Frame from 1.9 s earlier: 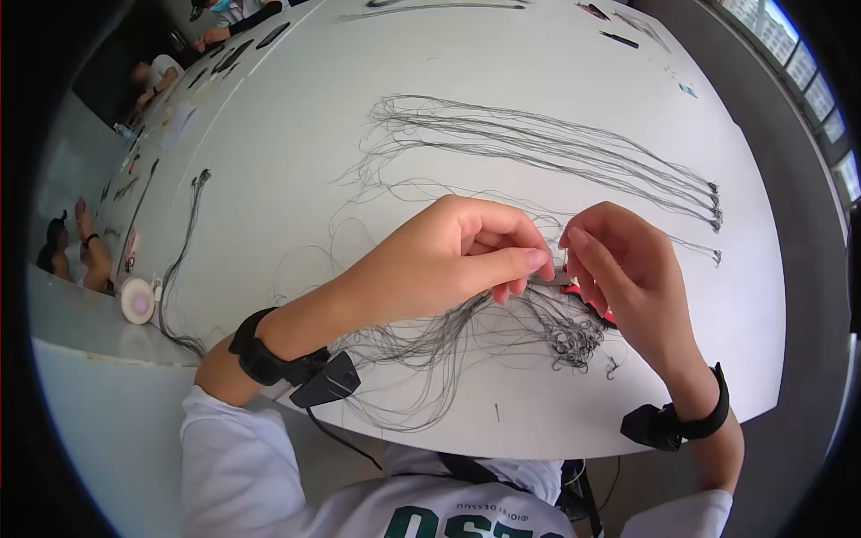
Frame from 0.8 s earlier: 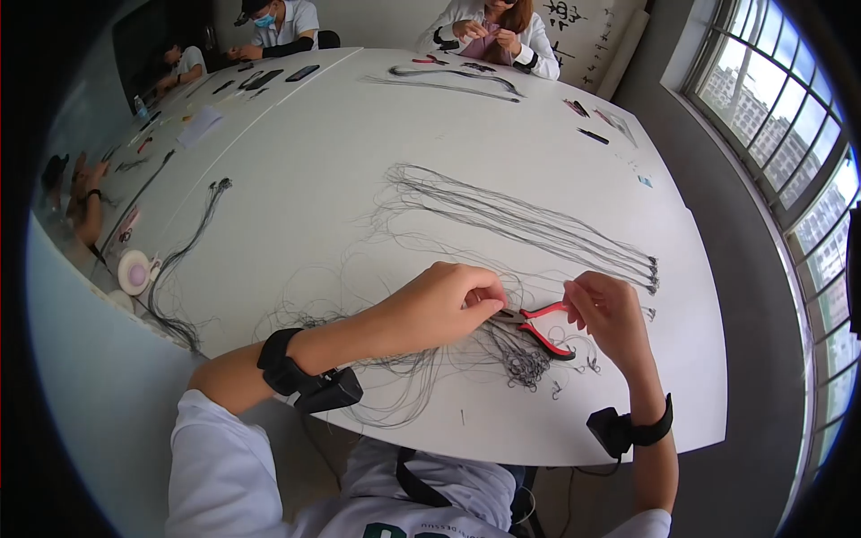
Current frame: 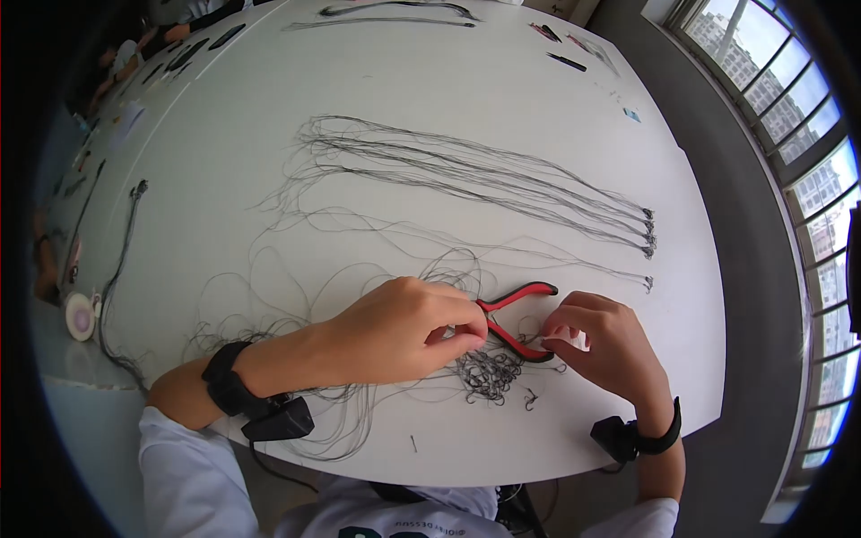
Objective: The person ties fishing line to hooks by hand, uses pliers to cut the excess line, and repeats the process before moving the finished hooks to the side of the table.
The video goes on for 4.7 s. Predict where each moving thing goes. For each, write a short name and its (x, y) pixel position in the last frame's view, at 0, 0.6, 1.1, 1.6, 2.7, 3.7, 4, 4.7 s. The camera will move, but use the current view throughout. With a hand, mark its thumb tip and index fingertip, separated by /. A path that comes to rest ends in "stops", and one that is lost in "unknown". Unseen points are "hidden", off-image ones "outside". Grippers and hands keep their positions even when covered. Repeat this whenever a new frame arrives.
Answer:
fishing line with hook: (500, 338) (519, 341) (477, 282) (366, 228) (432, 306) (443, 364) (408, 284) (459, 362)
left hand: (475, 344)/(475, 338) (494, 351)/(507, 338) (434, 283)/(450, 310) (328, 156)/(316, 203) (420, 283)/(434, 325) (414, 375)/(413, 405) (365, 232)/(364, 295) (440, 368)/(461, 374)
right hand: (554, 340)/(558, 337) (547, 311)/(547, 301) (568, 271)/(564, 260) (481, 352)/(479, 345) (444, 420)/(440, 413) (601, 300)/(599, 300) (487, 352)/(490, 346) (475, 364)/(478, 359)

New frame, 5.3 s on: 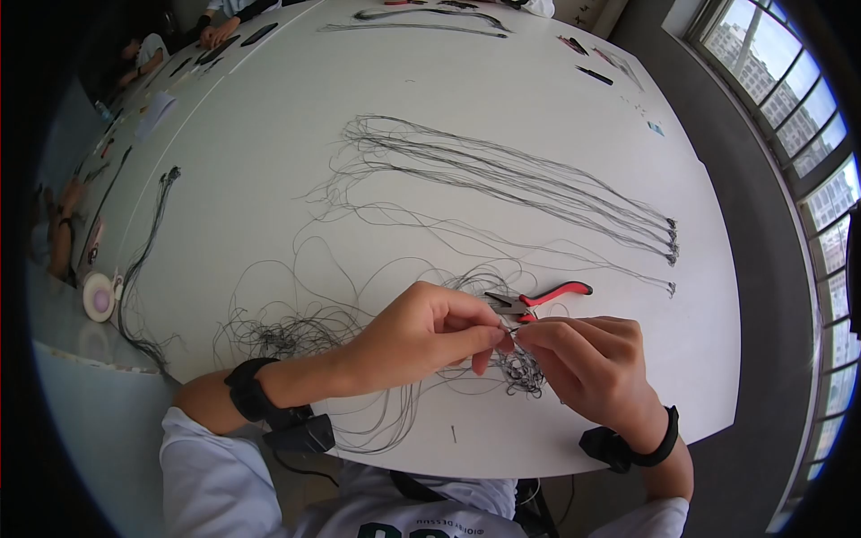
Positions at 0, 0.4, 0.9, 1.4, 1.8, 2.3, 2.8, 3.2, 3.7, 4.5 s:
red-handled pliers: (535, 304) (535, 304) (535, 307) (553, 297) (550, 293) (550, 300) (574, 308) (636, 289) (620, 290) (556, 285)
fishing line with hook: (511, 331) (506, 318) (497, 272) (495, 263) (493, 269) (495, 277) (514, 279) (570, 251) (573, 246) (503, 262)
left hand: (502, 334)/(515, 343) (491, 330)/(504, 334) (484, 274)/(495, 286) (482, 264)/(495, 277) (479, 274)/(490, 286) (481, 281)/(491, 290) (505, 282)/(510, 297) (562, 251)/(563, 269) (565, 244)/(567, 265) (488, 267)/(500, 276)
right hand: (535, 346)/(535, 337) (528, 328)/(530, 321) (544, 343)/(567, 322) (559, 328)/(572, 318) (547, 323)/(565, 309) (546, 322)/(561, 308) (569, 329)/(586, 323) (626, 312)/(638, 304) (613, 312)/(626, 306) (547, 312)/(569, 297)

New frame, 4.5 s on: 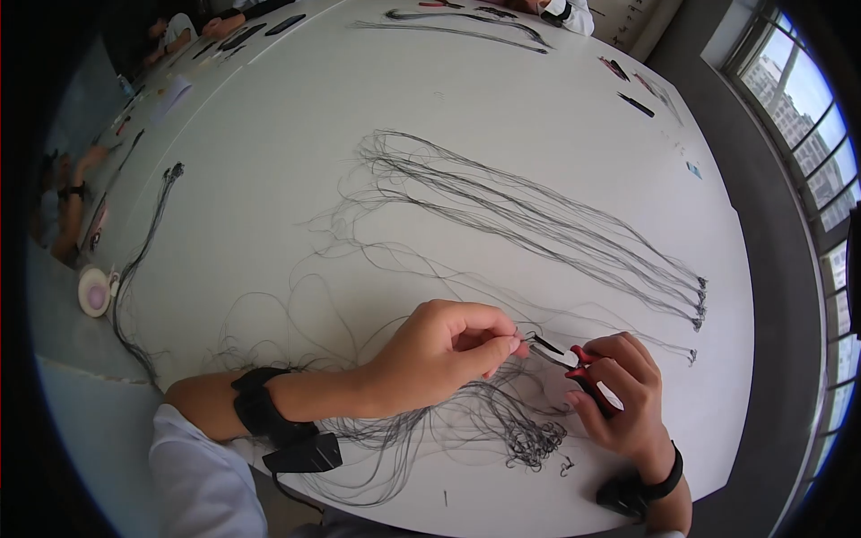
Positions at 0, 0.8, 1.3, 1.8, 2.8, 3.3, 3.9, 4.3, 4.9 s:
red-handled pliers: (580, 367) (576, 378) (575, 379) (579, 379) (546, 411) (554, 418) stops
fishing line with hook: (525, 338) (523, 350) (524, 350) (525, 349) (527, 366) (546, 367) (565, 320) (578, 319) (540, 296)
left hand: (508, 343)/(519, 351) (503, 363)/(514, 359) (503, 361)/(511, 358) (506, 360)/(510, 364) (513, 370)/(517, 381) (528, 373)/(536, 380) (412, 256)/(427, 269) (371, 225)/(389, 231) (339, 218)/(353, 197)
right hand: (564, 391)/(591, 379) (568, 396)/(586, 388) (569, 399)/(587, 393) (569, 392)/(588, 389) (545, 430)/(564, 414) (576, 422)/(577, 423) (685, 340)/(673, 343) (703, 347)/(695, 349) (697, 353)/(695, 354)

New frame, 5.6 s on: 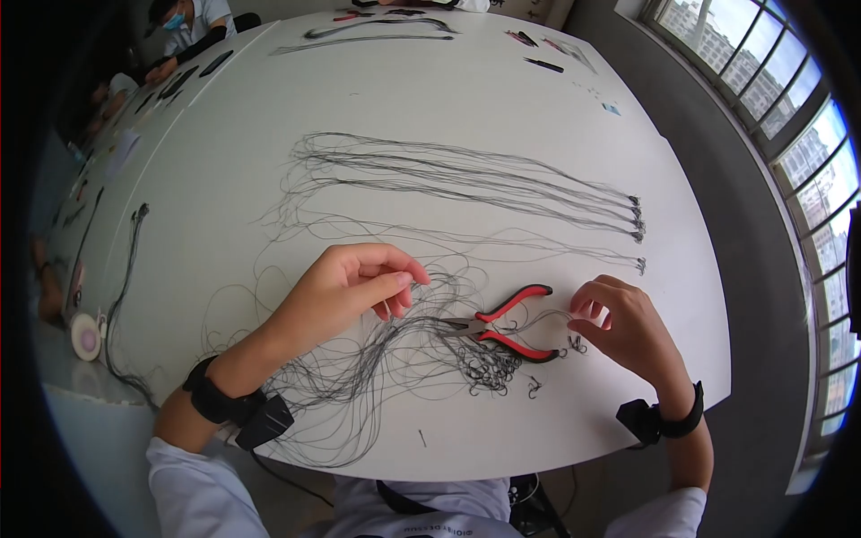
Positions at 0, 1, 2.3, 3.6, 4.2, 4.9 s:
fishing line with hook: (562, 316) (511, 334) (470, 266) (482, 313) (407, 288) (478, 330)
left hand: (404, 276)/(423, 281) (480, 339)/(505, 293) (415, 266)/(434, 305) (454, 325)/(464, 349) (396, 230)/(430, 236) (453, 316)/(470, 329)
right hand: (574, 322)/(581, 315) (550, 350)/(546, 337) (569, 243)/(562, 252) (566, 265)/(568, 268) (458, 456)/(438, 445) (531, 335)/(524, 328)

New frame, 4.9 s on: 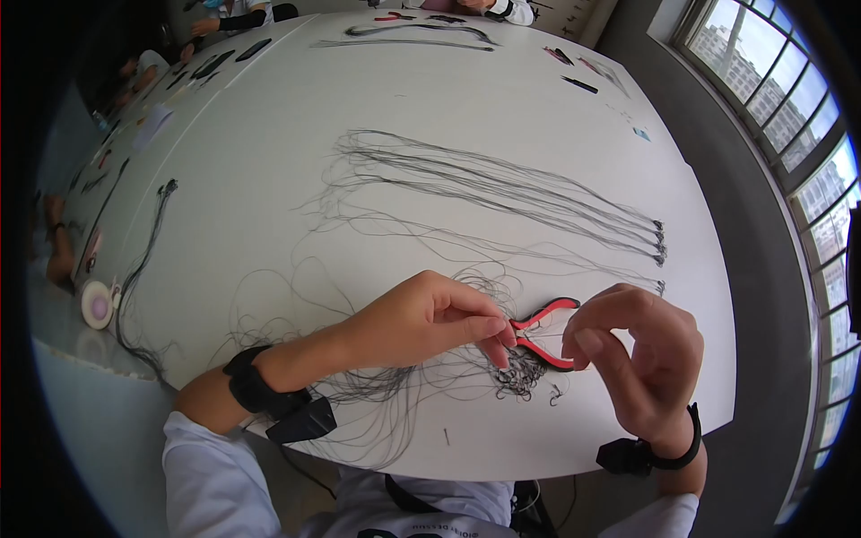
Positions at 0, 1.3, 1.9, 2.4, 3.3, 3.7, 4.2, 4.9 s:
red-handled pliers: (527, 332) (527, 332) (527, 332) (527, 332) (523, 328) (522, 327) (523, 331) (537, 299)
fishing line with hook: (525, 332) (513, 339) (508, 325) (503, 313) (501, 314) (485, 290) (475, 280) (484, 286)
left hand: (498, 318)/(510, 333) (501, 341)/(519, 351) (496, 328)/(510, 338) (486, 318)/(496, 327) (487, 321)/(494, 329) (475, 297)/(485, 308) (464, 288)/(477, 298) (469, 294)/(483, 305)
right hand: (577, 338)/(574, 331) (527, 342)/(531, 334) (530, 339)/(530, 325) (520, 319)/(511, 312) (512, 315)/(511, 312) (534, 335)/(544, 311) (535, 354)/(544, 339) (535, 319)/(547, 305)

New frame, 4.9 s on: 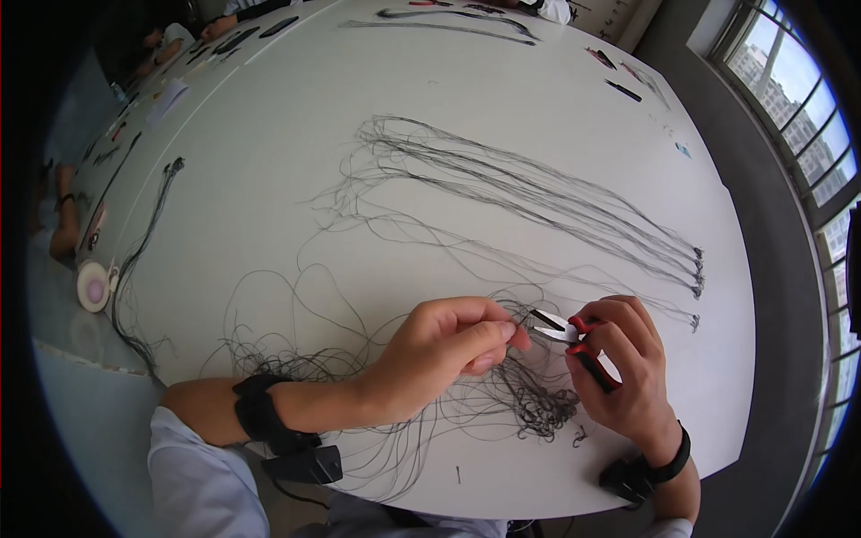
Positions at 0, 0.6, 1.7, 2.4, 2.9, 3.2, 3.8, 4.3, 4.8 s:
red-handled pliers: (581, 340) (578, 350) (576, 345) (552, 356) stops
fishing line with hook: (523, 320) (522, 326) (521, 319) (548, 358) (537, 311) (560, 280) (585, 280) (582, 282) (554, 273)
left hand: (505, 329)/(519, 342) (514, 331)/(527, 351) (511, 327)/(516, 350) (526, 365)/(533, 382) (494, 284)/(516, 296) (463, 251)/(485, 258) (424, 222)/(440, 224) (401, 220)/(414, 223) (398, 202)/(407, 167)
right hand: (572, 358)/(590, 347) (560, 368)/(589, 361) (561, 359)/(588, 360) (559, 373)/(575, 359) (599, 350)/(598, 352) (653, 305)/(651, 315) (691, 306)/(688, 308) (700, 312)/(699, 311) (701, 314)/(700, 315)

